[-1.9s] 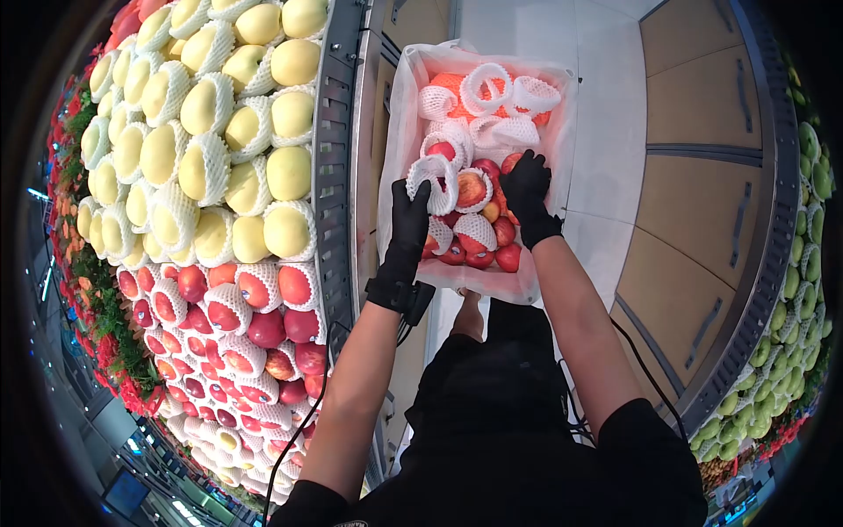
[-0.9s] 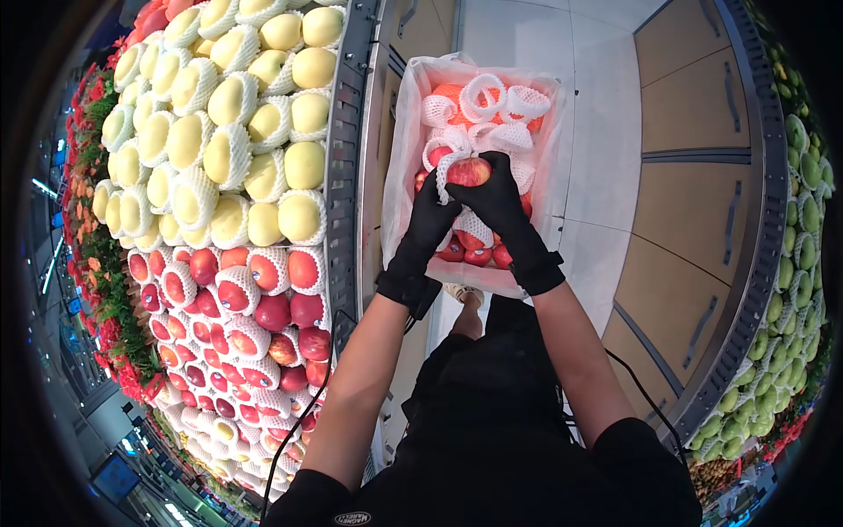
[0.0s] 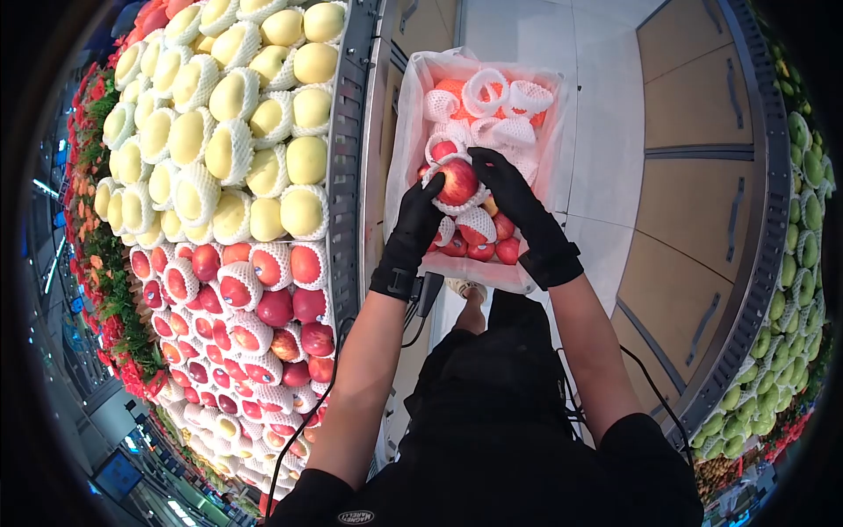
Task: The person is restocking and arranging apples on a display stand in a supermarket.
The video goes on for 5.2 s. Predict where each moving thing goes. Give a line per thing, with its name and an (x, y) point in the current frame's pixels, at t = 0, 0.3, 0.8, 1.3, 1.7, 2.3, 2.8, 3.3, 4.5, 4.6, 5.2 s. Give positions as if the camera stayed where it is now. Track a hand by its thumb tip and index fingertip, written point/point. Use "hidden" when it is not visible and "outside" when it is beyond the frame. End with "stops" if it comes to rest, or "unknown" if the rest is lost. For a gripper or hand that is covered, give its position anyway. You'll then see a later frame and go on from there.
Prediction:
red apple: (454, 182) (450, 180) (453, 199) (450, 197) (449, 219) (377, 268) (344, 316) (286, 390) (241, 449) (243, 427) (249, 419)
white foam net sleeve: (454, 200) (452, 200) (448, 214) (452, 214) (452, 237) (385, 280) (355, 328) (291, 391) (245, 454) (248, 432) (254, 424)
red apple in foam net: (476, 228) (476, 228) (476, 228) (476, 228) (472, 226) (468, 223) (445, 237) (301, 366) (234, 397) stops
left hand: (438, 175)/(452, 167) (455, 184)/(449, 168) (458, 198)/(444, 171) (451, 194)/(445, 181) (457, 229)/(451, 207) (382, 275)/(372, 252) (350, 327)/(341, 296) (281, 413)/(288, 353) (241, 448)/(235, 438) (244, 428)/(240, 425) (254, 416)/(244, 421)
right hand: (470, 169)/(471, 152) (479, 174)/(479, 169) (466, 183)/(465, 175) (464, 200)/(470, 172) (475, 227)/(468, 199) (462, 240)/(472, 209) (443, 249)/(438, 212) (296, 387)/(279, 337) (248, 412)/(217, 390) stops

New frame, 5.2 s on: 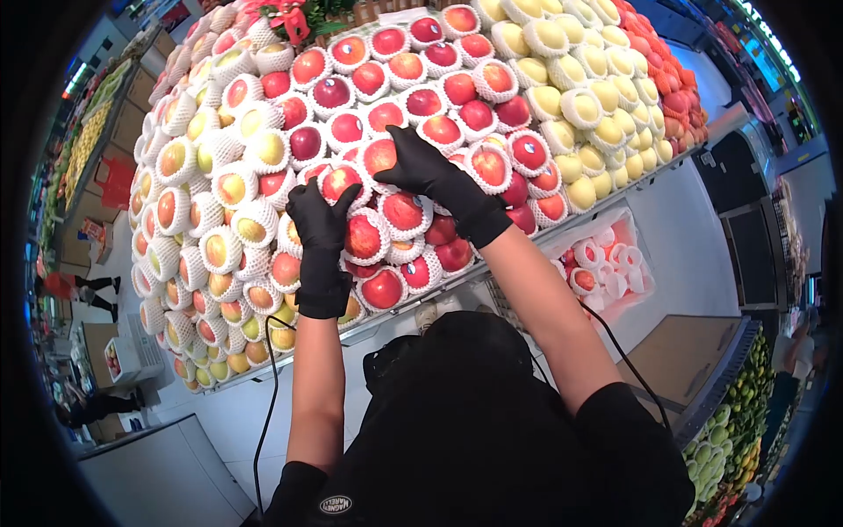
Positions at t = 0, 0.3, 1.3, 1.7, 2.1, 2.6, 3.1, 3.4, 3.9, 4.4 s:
red apple in foam net: hidden hidden (558, 277) (562, 280) (590, 254) (549, 142) (440, 134) stops
red apple in foam net: hidden hidden (583, 277) (588, 281) (619, 264) (585, 146) (479, 115) (472, 123) (479, 121) (479, 121)
left hand: (353, 191)/(318, 176) (347, 173)/(313, 159) (558, 292)/(566, 262) (561, 294)/(571, 263) (596, 265)/(596, 233) (574, 177)/(549, 116) (449, 156)/(435, 115) (450, 163)/(426, 110) (559, 166)/(553, 137) (597, 260)/(599, 244)
right hand: (377, 178)/(391, 128) (462, 163)/(463, 159) (575, 279)/(599, 273) (579, 284)/(601, 279) (619, 270)/(629, 253) (580, 160)/(598, 123) (495, 123)/(476, 91) (485, 139)/(467, 98) (590, 198)/(588, 195) (592, 283)/(603, 270)

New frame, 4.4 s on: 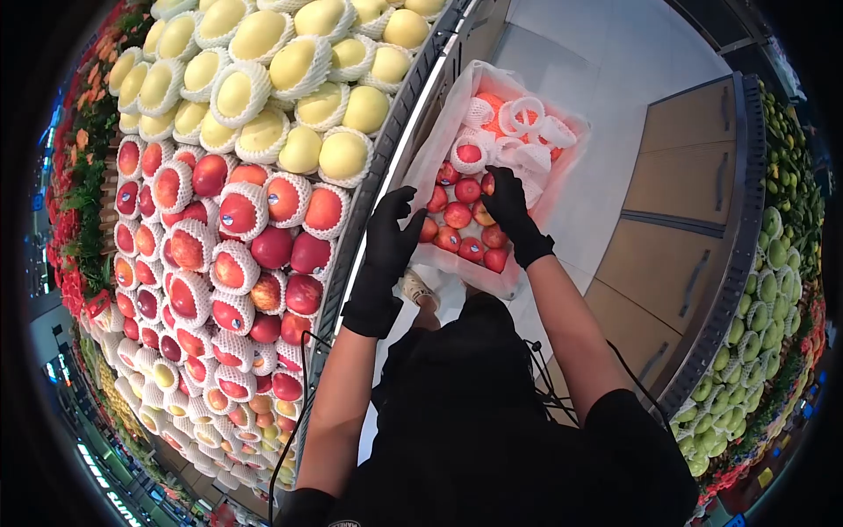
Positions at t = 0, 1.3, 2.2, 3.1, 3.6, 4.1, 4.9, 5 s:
red apple in foam net: (468, 154) (421, 194) (317, 235) (260, 282) (156, 346) (173, 330) hidden hidden
left hand: (424, 215)/(413, 192) (413, 232)/(415, 196) (302, 302)/(273, 253) (259, 350)/(191, 333) (169, 360)/(136, 362) (185, 346)/(156, 338) (353, 255)/(335, 227) (399, 244)/(386, 212)
right hand: (485, 196)/(488, 170) (437, 214)/(455, 169) (313, 271)/(302, 237) (226, 353)/(218, 294) (207, 365)/(189, 337) (252, 314)/(246, 291) (492, 237)/(493, 225) (499, 226)/(506, 208)

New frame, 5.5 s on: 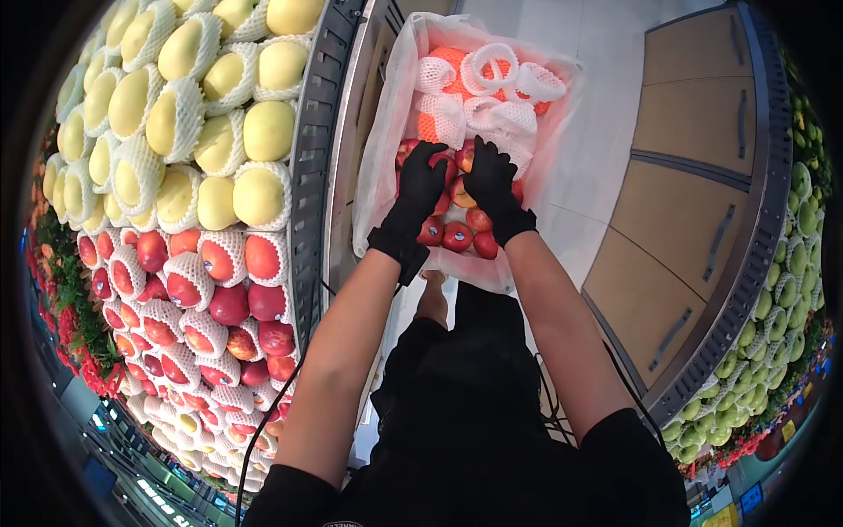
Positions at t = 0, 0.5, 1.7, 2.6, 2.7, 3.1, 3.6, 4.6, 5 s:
red apple: (466, 158) (466, 158) hidden (479, 160) (469, 169) (451, 165) (464, 167) (463, 141) (443, 131)
white foam net sleeve: (447, 123) (447, 123) (446, 152) (425, 149) (427, 149) (435, 138) (437, 161) (451, 140) (436, 132)
left hand: (443, 162)/(444, 148) (452, 158)/(455, 142) (430, 168)/(421, 142) (423, 169)/(412, 144) (426, 170)/(416, 142) (434, 180)/(433, 139) (453, 183)/(422, 138) (418, 175)/(408, 146) (416, 158)/(413, 147)
right hand: (471, 180)/(480, 143) (465, 136)/(470, 125) (459, 157)/(471, 139) (475, 167)/(484, 142) (478, 167)/(470, 150) (457, 156)/(450, 159) (453, 153)/(469, 151) (456, 129)/(483, 123) (464, 137)/(485, 124)

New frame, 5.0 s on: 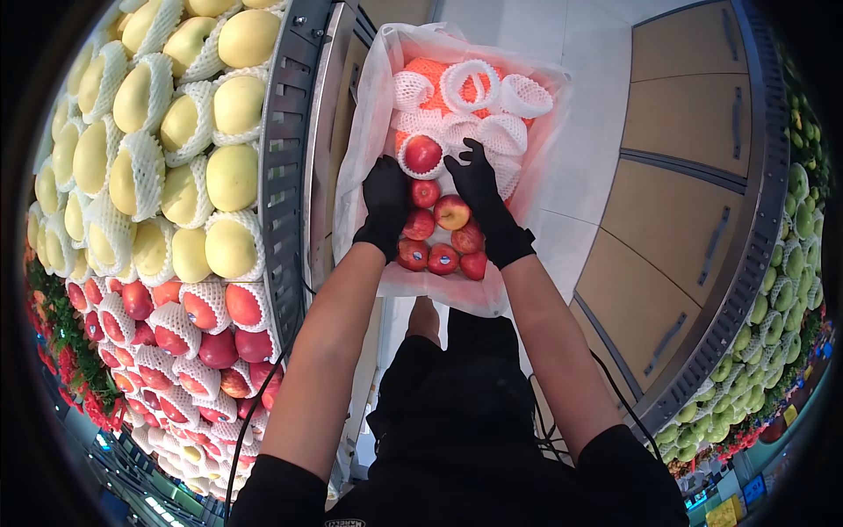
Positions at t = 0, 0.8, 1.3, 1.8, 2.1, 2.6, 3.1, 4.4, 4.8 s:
dark red apple with sticker: (406, 179) (446, 187) (460, 182) (452, 192) (440, 218) (432, 211) (441, 196) (474, 174) (474, 174)
white foam net sleeve: (503, 134) (471, 164) (446, 201) (441, 173) (434, 201) (432, 238) (423, 187) (484, 183) (484, 183)
left hand: (395, 181)/(391, 170) (444, 183)/(451, 179) (433, 176)/(440, 180) (444, 196)/(430, 171) (436, 209)/(437, 201) (424, 211)/(434, 202) (445, 200)/(432, 170) (442, 197)/(414, 185) (428, 175)/(421, 198)
right hand: (445, 159)/(466, 142) (464, 201)/(466, 161) (447, 206)/(466, 178) (446, 221)/(462, 180) (444, 244)/(453, 203) (456, 216)/(455, 204) (434, 228)/(442, 161) (443, 219)/(440, 203) (407, 212)/(421, 168)

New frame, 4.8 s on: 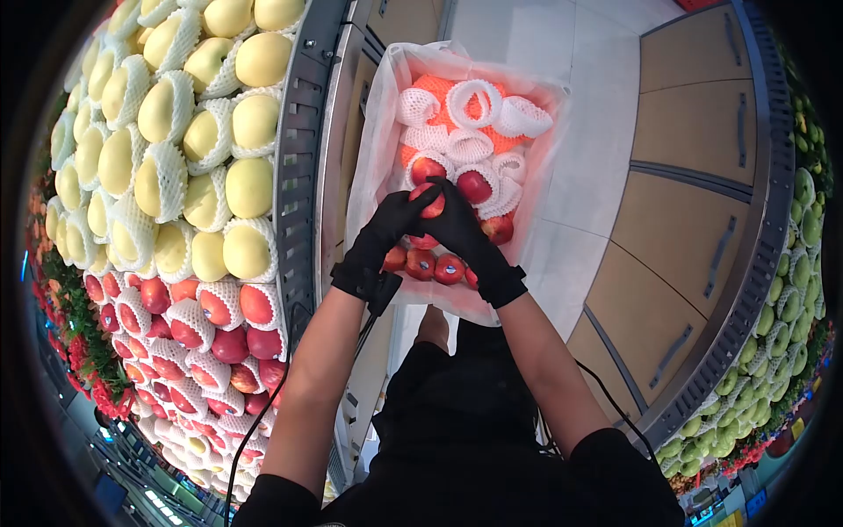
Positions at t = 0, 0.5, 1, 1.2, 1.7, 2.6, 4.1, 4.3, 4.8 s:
red apple with sticker: (427, 200) (466, 188) (470, 183) (462, 171) (407, 188) (417, 192) (412, 216) (420, 220) (391, 259)
white foam net sleeve: (418, 107) (427, 105) (433, 153) (423, 163) (394, 167) (418, 173) (414, 235) (421, 239) (408, 255)
left hand: (432, 188)/(426, 210) (433, 118)/(409, 94) (405, 172)/(424, 161) (402, 183)/(413, 164) (412, 198)/(402, 169) (401, 188)/(417, 181) (408, 214)/(393, 186) (424, 247)/(404, 193) (415, 276)/(377, 236)
right hand: (411, 223)/(425, 182) (449, 211)/(466, 170) (458, 191)/(476, 160) (446, 185)/(468, 152) (400, 202)/(413, 173) (410, 213)/(437, 161) (425, 220)/(430, 190) (427, 212)/(429, 187) (469, 202)/(480, 165)

